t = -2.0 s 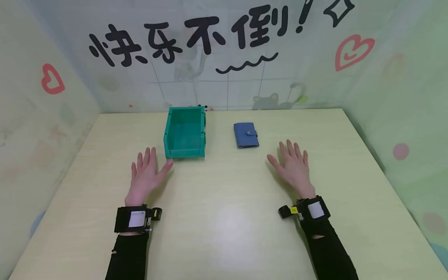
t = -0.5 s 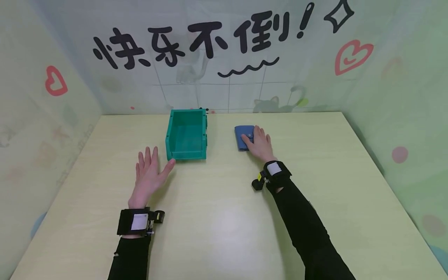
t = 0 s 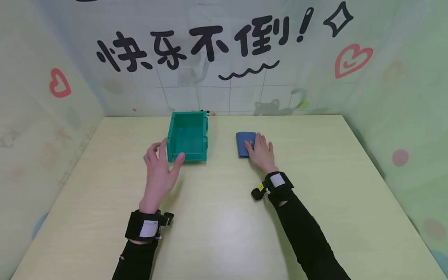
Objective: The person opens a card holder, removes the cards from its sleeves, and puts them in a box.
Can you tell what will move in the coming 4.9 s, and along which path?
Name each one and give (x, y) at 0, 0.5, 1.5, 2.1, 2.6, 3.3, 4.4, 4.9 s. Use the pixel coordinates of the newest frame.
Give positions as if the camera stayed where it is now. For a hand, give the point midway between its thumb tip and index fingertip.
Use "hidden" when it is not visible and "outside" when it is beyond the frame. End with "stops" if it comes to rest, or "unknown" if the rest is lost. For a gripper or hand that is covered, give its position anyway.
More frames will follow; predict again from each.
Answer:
blue card holder: (247, 145) (245, 155) (239, 178) (239, 183) stops
left hand: (175, 148) (216, 162) (230, 165) (230, 171) (231, 171) (232, 170) (235, 170) (236, 169)

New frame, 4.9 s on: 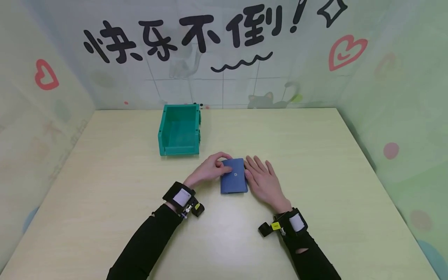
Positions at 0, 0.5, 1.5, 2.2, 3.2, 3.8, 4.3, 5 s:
blue card holder: (233, 176) (232, 175) (223, 181) stops
left hand: (229, 163) (230, 160) (203, 168) (211, 173) (220, 173) (220, 175) (218, 178) (216, 178)
right hand: (241, 166) (239, 168) (239, 171) (239, 172) (233, 172) stops

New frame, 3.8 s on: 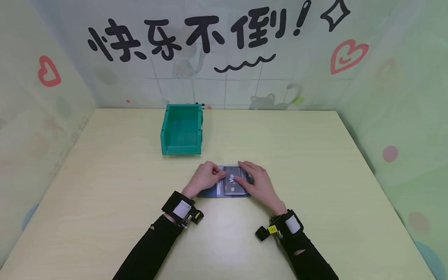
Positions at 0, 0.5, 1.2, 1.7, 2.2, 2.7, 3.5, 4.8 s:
black VIP card: (234, 180) (232, 180) (227, 181) (220, 179) (212, 174) (197, 151) (187, 135) (191, 137)
left hand: (222, 175) (220, 177) (218, 177) (211, 175) (204, 167) (189, 147) (179, 130) (190, 137)

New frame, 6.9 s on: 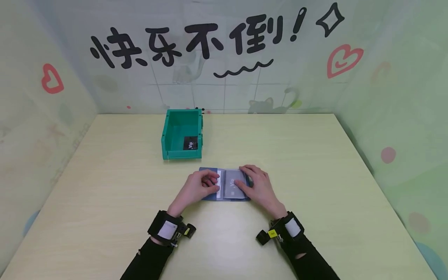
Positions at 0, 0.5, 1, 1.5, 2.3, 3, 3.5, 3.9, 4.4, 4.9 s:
left hand: (216, 182) (217, 183) (217, 178) (217, 177) (208, 178) (209, 177) (220, 174) (221, 174) (221, 176) (217, 174)
right hand: (234, 174) (235, 175) (232, 177) (224, 180) (231, 177) stops

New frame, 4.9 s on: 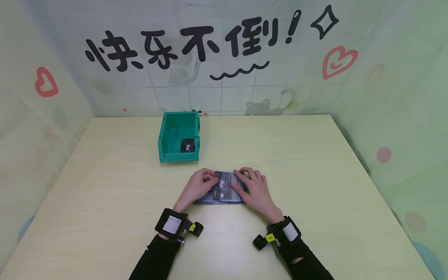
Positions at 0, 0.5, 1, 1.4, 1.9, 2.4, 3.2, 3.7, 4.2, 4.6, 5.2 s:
black VIP card: (223, 186) (220, 186) (216, 186) (211, 185) (206, 180) (192, 160) (185, 143) (186, 140) (187, 143) stops
left hand: (215, 176) (213, 175) (210, 175) (206, 174) (200, 170) (184, 152) (176, 138) (181, 135) (183, 139) (185, 141) (187, 150)

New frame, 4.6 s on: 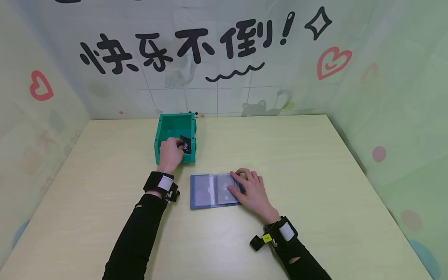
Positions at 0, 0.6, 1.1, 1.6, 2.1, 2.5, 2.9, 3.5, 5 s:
left hand: (181, 143) (183, 152) (182, 151) (192, 159) (211, 186) (215, 183) (215, 183) (215, 184) (205, 183)
right hand: (226, 179) (226, 179) (227, 180) (227, 180) (226, 179) (226, 178) (224, 177) (223, 177) (216, 187)

